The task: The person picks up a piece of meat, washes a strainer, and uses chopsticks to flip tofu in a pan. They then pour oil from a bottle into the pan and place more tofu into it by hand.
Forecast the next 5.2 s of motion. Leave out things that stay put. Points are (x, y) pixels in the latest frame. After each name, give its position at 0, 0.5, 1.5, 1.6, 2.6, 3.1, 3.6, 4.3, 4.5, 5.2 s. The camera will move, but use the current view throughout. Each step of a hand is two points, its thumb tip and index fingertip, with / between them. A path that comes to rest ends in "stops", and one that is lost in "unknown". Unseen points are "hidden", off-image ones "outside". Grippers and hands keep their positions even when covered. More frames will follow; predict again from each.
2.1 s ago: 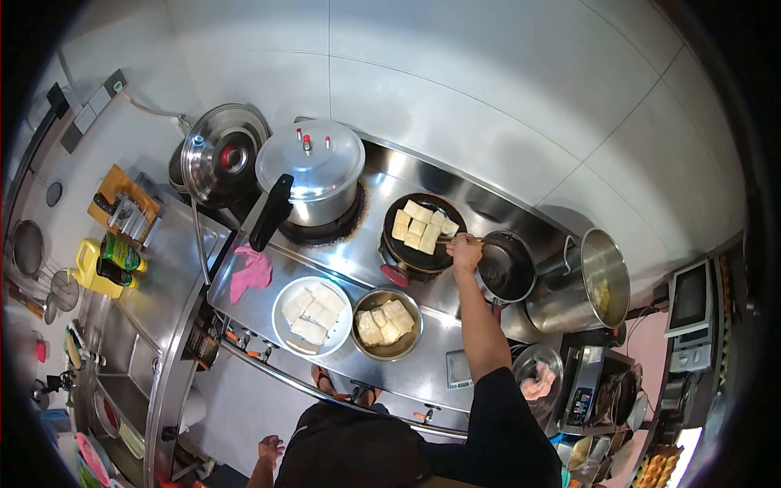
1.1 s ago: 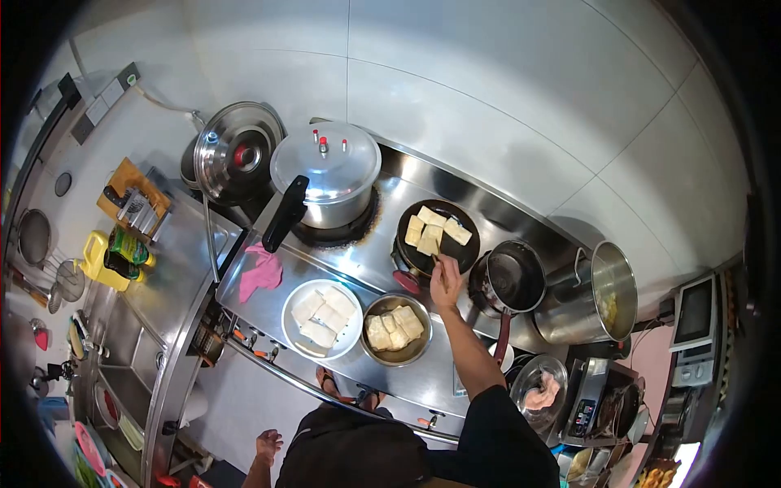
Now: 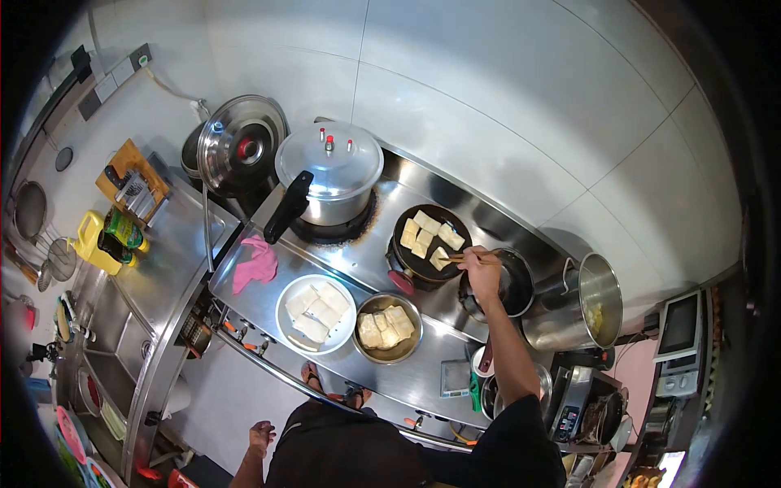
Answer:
wooden chopsticks: (466, 257) (435, 307) (454, 248) (454, 244) (424, 252) (457, 252) (439, 297) (430, 296) (434, 231) (444, 218)
fried tofu slice: (439, 257) (400, 308) (401, 322) (401, 322) (401, 322) (401, 322) (401, 322) hidden hidden hidden
fried tofu slice: (422, 243) (422, 243) (423, 244) (421, 245) (417, 237) (426, 262) (403, 308) (401, 321) stops
fried tofu slice: (409, 233) (409, 233) (409, 233) (409, 233) (409, 233) (409, 233) (409, 233) (409, 233) (409, 233) (426, 235)
right hand: (469, 251)/(465, 255) (434, 299)/(430, 300) (456, 242)/(453, 243) (453, 238)/(451, 239) (428, 253)/(429, 249) (455, 246)/(452, 249) (434, 290)/(431, 293) (433, 294)/(429, 292) (431, 226)/(429, 229) (445, 213)/(445, 215)

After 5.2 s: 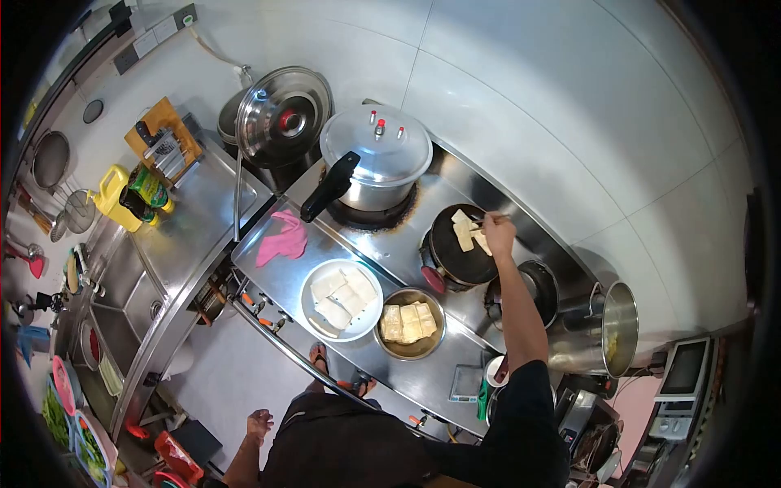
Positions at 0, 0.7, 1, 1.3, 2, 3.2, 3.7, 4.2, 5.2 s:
wooden chopsticks: (486, 222) (481, 249) (481, 250) (493, 262) (470, 248) (485, 335) (464, 338) (426, 329) (447, 338)
fried tofu slice: (463, 235) (465, 236) (466, 235) (468, 243) (467, 238) (443, 311) (438, 317) (433, 318) (432, 322)
right hand: (487, 217)/(486, 219) (483, 252)/(482, 249) (481, 251)/(479, 249) (500, 256)/(497, 254) (473, 250)/(472, 245) (492, 326)/(486, 322) (470, 335)/(465, 332) (431, 332)/(434, 327) (453, 338)/(452, 336)

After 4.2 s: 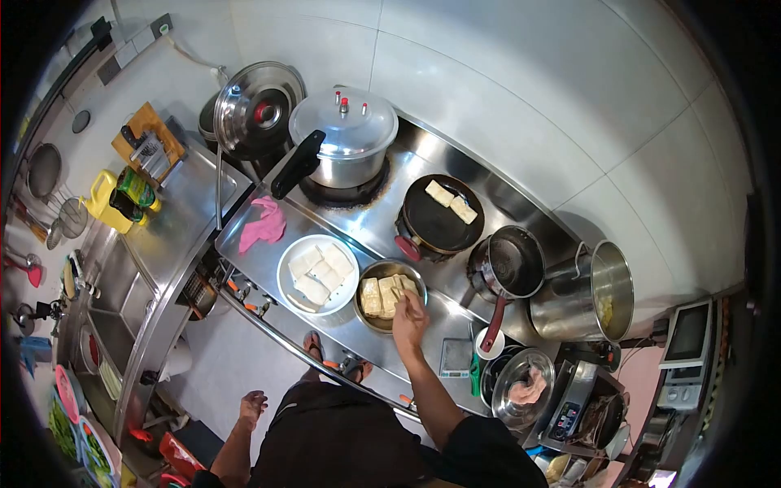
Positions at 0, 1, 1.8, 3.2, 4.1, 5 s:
wooden chopsticks: (402, 296) (426, 308) (339, 310) hidden hidden hidden
black-handled cleaver: (138, 146) (138, 146) (138, 146) (122, 139) (115, 460) hidden
left hand: (262, 398)/(264, 394) (263, 405)/(265, 403) (223, 394)/(225, 391) (190, 413)/(193, 413) (269, 484)/(270, 481) outside
right hand: (406, 299)/(410, 294) (431, 306)/(430, 303) (375, 319)/(373, 305) (104, 132)/(112, 123) (97, 467)/(97, 463) unknown

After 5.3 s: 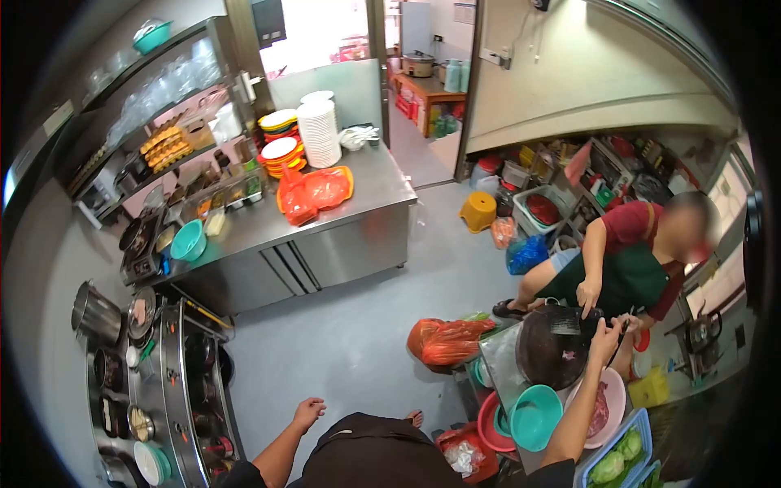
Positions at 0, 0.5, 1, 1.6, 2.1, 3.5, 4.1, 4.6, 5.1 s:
wooden chopsticks: hidden hidden (121, 439) (123, 428) (105, 425) (83, 410) (87, 402) (93, 404) (88, 409)
left hand: (322, 407)/(324, 404) (288, 484)/(291, 483) outside outside outside (234, 475)/(241, 473) (210, 476)/(217, 479) (219, 477)/(223, 476) (216, 478)/(220, 477)
right hand: (602, 321)/(608, 320) (344, 346)/(343, 336) (170, 414)/(170, 410) (147, 427)/(151, 425) (119, 417)/(122, 416) (86, 411)/(88, 412) (95, 405)/(96, 407) (100, 404)/(101, 405) (97, 411)/(97, 412)

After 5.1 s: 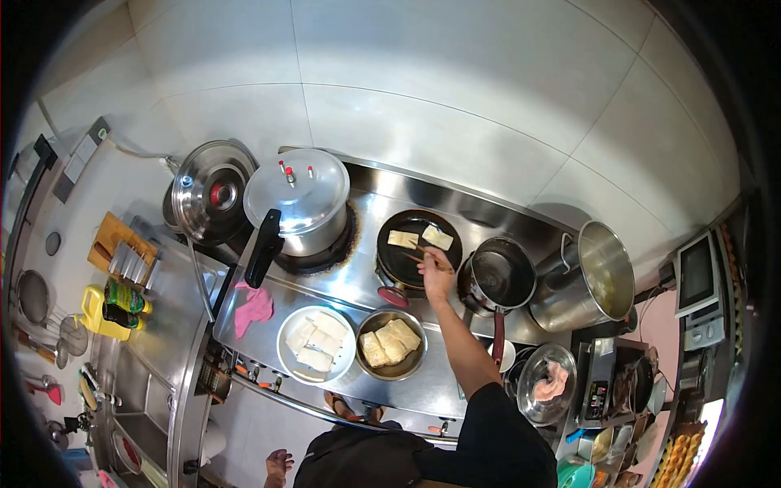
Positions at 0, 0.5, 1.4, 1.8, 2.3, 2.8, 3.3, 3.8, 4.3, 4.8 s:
wooden chopsticks: (430, 253) (410, 242) (430, 258) (449, 262) (437, 250) (440, 252) (426, 252) (407, 246) (409, 237) (445, 253)
right hand: (428, 254)/(426, 250) (414, 242)/(412, 240) (430, 258)/(429, 255) (454, 256)/(452, 257) (443, 247)/(440, 246) (444, 246)/(442, 247) (431, 247)/(429, 248) (410, 252)/(408, 245) (413, 237)/(411, 236) (452, 249)/(447, 246)

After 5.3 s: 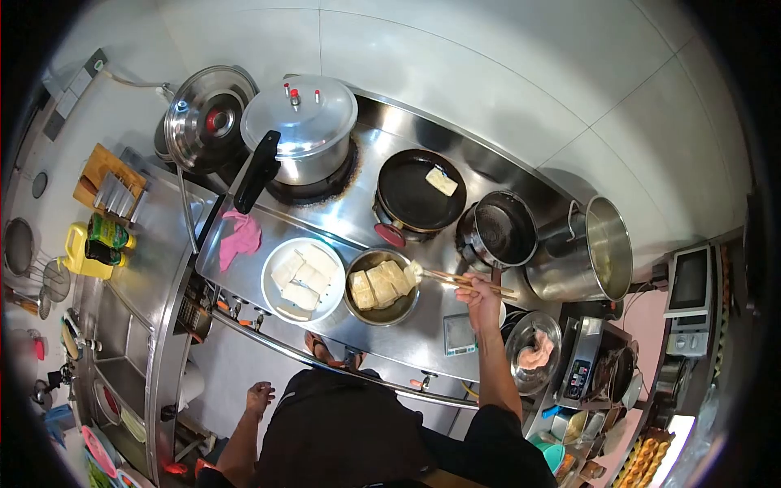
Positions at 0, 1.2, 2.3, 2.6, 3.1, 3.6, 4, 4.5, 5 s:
wooden chopsticks: (466, 283) (480, 188) (470, 190) (447, 193) (464, 180) (455, 181) (444, 195) (428, 183) (426, 177)
fried tofu slice: (412, 273) (397, 278) stops
fried tofu slice: (441, 181) (441, 181) (441, 179) (440, 179) (442, 174) (435, 177) (419, 178) (422, 169) (426, 164)
left hand: (269, 387)/(271, 385) (269, 395)/(271, 394) (269, 395)/(270, 393) (268, 401)/(270, 401) (269, 400)/(271, 400) (267, 397)/(270, 396) (270, 400)/(273, 399) (263, 397)/(266, 395) (263, 402)/(266, 401)
right hand: (476, 279)/(469, 274) (481, 185)/(478, 184) (474, 185)/(468, 187) (444, 195)/(444, 192) (462, 179)/(461, 175) (456, 180)/(456, 177) (449, 197)/(447, 192) (428, 188)/(426, 180) (420, 182)/(421, 174)

